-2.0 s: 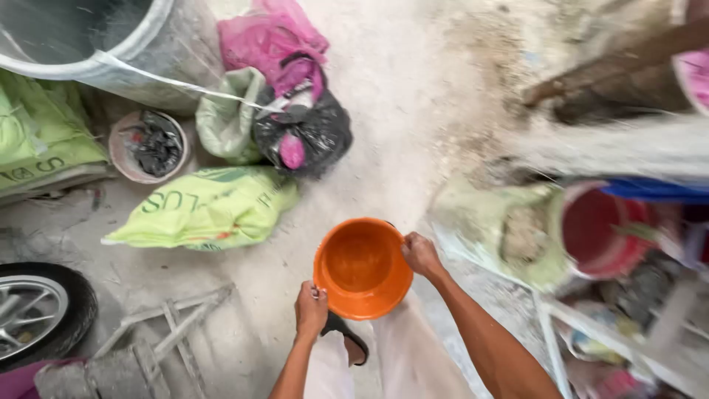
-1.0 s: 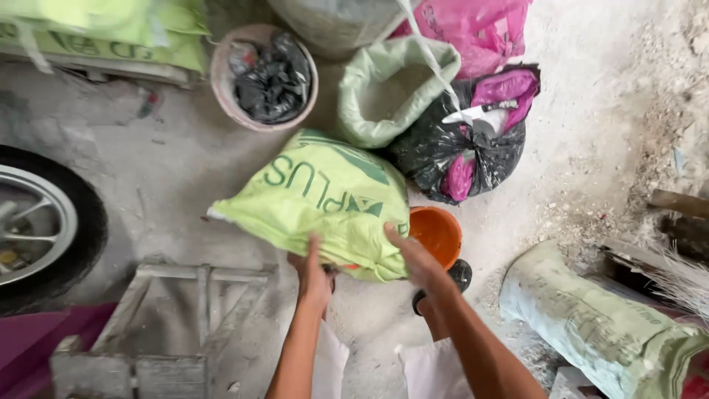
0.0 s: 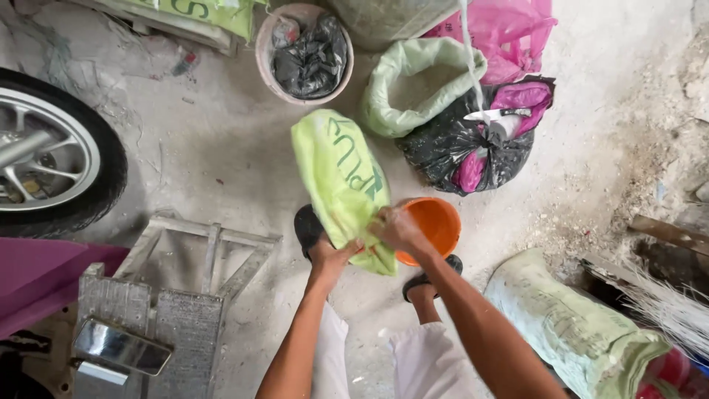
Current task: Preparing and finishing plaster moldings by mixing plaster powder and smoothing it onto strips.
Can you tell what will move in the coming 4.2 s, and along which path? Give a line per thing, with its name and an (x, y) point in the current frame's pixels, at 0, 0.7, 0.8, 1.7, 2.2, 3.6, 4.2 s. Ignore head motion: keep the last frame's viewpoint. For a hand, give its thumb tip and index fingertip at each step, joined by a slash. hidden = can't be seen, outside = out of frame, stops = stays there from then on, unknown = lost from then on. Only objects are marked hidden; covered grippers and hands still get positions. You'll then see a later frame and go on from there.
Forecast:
light green sack of plaster powder: (343, 186) (356, 171) (352, 157) (353, 194) (356, 201) (352, 173) (343, 176)
left hand: (359, 235)/(342, 224) (336, 206)/(328, 190) (312, 190)/(307, 178) (337, 286)/(339, 278) (362, 288)/(343, 285) (318, 198)/(303, 203) (283, 195)/(299, 191)
right hand: (370, 224)/(380, 218) (403, 182)/(400, 179) (417, 156)/(418, 156) (376, 210)/(394, 208) (423, 255)/(440, 251) (398, 198)/(379, 184) (358, 126)/(353, 113)

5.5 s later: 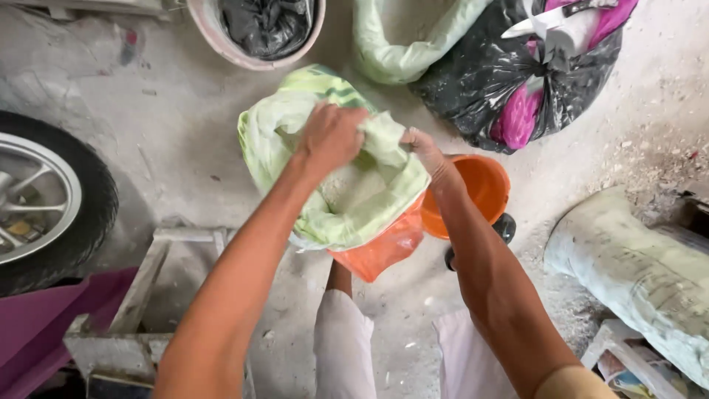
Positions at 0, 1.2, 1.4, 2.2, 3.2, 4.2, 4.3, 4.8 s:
light green sack of plaster powder: (332, 166) (334, 169) (340, 168) (330, 154) (328, 147) (350, 150) (350, 150) (340, 160)
left hand: (356, 132)/(365, 123) (306, 250)/(316, 224) (335, 230)/(313, 239) (268, 138)/(281, 134) (256, 135)/(266, 142) (373, 223)/(363, 221) (373, 225)/(365, 218) (331, 241)/(344, 226)
right hand: (403, 136)/(382, 139) (392, 217)/(404, 212) (392, 204)/(378, 191) (340, 78)/(340, 86) (304, 192)/(287, 158) (368, 185)/(378, 158) (373, 184)/(380, 162) (403, 174)/(417, 165)

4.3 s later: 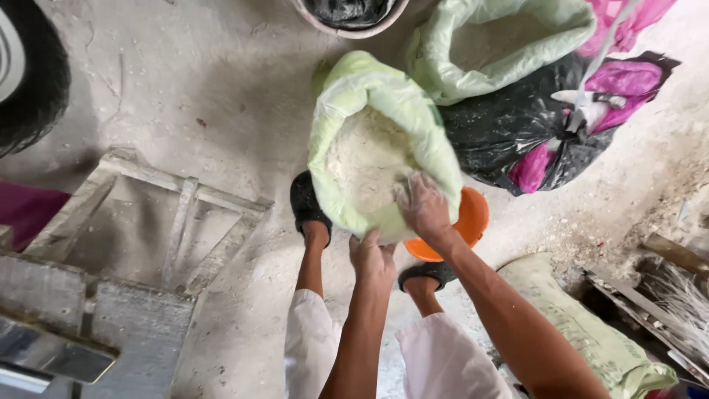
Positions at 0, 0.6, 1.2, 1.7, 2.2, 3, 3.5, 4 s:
light green sack of plaster powder: (380, 150) (369, 156) (384, 155) (384, 156) (381, 158) (371, 154) (365, 158) (387, 167)
left hand: (377, 228)/(365, 220) (331, 232)/(342, 222) (325, 196)/(321, 199) (352, 212)/(341, 219) (345, 223)/(337, 217) (336, 214)/(327, 209) (330, 220)/(326, 207) (350, 227)/(342, 222)
right hand: (396, 189)/(409, 170) (431, 189)/(442, 185) (436, 166)/(412, 163) (356, 191)/(369, 170) (375, 191)/(367, 191) (445, 207)/(430, 203) (444, 232)/(434, 228) (366, 174)/(373, 152)

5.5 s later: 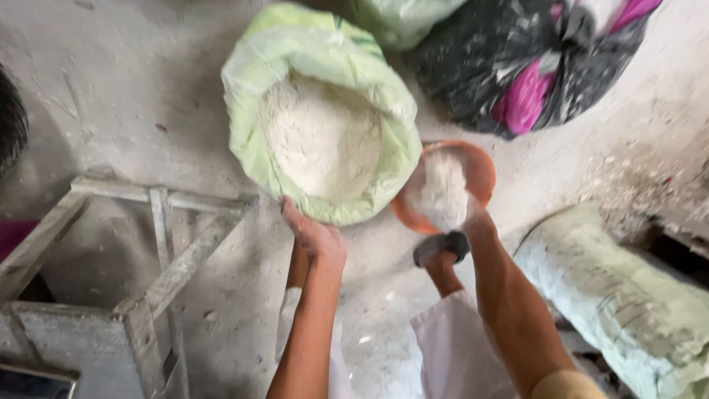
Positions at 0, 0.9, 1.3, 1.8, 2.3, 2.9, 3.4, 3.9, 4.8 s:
light green sack of plaster powder: (321, 116) (361, 107) (350, 117) (336, 112) (321, 110) (347, 108) (356, 111) (343, 113) (317, 117)
left hand: (283, 202)/(286, 189) (334, 206)/(328, 193) (309, 204)/(318, 196) (295, 201)/(298, 194) (281, 194)/(289, 185) (300, 197)/(307, 191) (309, 201)/(321, 197) (310, 206)/(308, 195) (211, 147)/(240, 131)
right hand: (439, 174)/(434, 171) (290, 142)/(295, 123) (357, 174)/(363, 147) (404, 169)/(412, 144) (436, 200)/(445, 181) (363, 146)/(366, 130) (372, 160)/(377, 132) (364, 167)/(364, 148) (445, 194)/(446, 190)

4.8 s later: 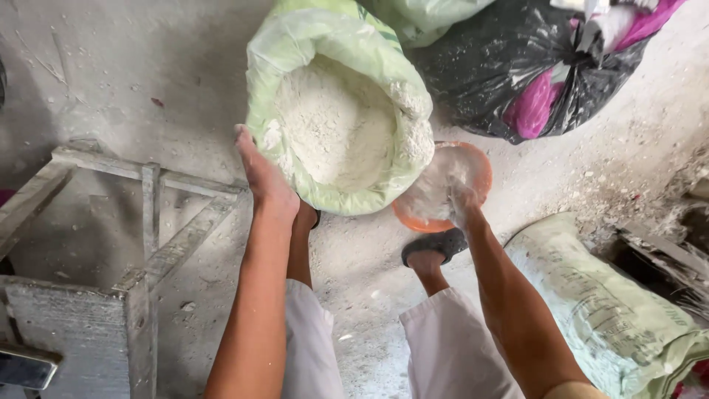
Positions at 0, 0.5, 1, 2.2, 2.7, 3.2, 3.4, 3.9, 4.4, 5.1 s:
light green sack of plaster powder: (338, 107) (359, 109) (348, 106) (336, 116) (350, 119) (358, 122) (350, 122) (334, 123) stops
left hand: (238, 126)/(262, 113) (253, 130)/(269, 128) (257, 139)/(268, 141) (312, 237)/(300, 226) (333, 206)/(305, 207) (335, 208)/(312, 205) (327, 209)/(314, 207) (330, 241)/(317, 240) (330, 263)/(308, 256) (344, 267)/(321, 258)
right hand: (451, 197)/(452, 194) (299, 109)/(302, 88) (349, 173)/(351, 169) (449, 205)/(447, 200) (391, 148)/(383, 139) (365, 172)/(365, 153) (345, 185)/(350, 179) (372, 145)/(355, 139) (443, 219)/(439, 199) (420, 209)/(432, 217)

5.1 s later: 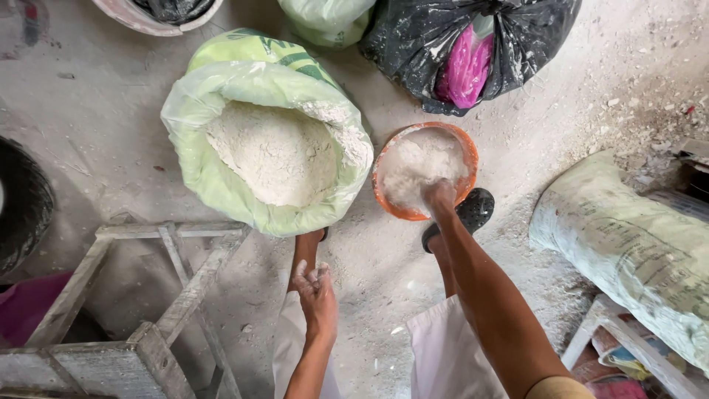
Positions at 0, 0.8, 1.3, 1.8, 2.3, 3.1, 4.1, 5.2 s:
left hand: (326, 268)/(308, 263) (495, 203)/(488, 204) outside outside outside outside outside outside
right hand: (419, 188)/(435, 192) (631, 171)/(625, 145) outside outside outside outside outside outside

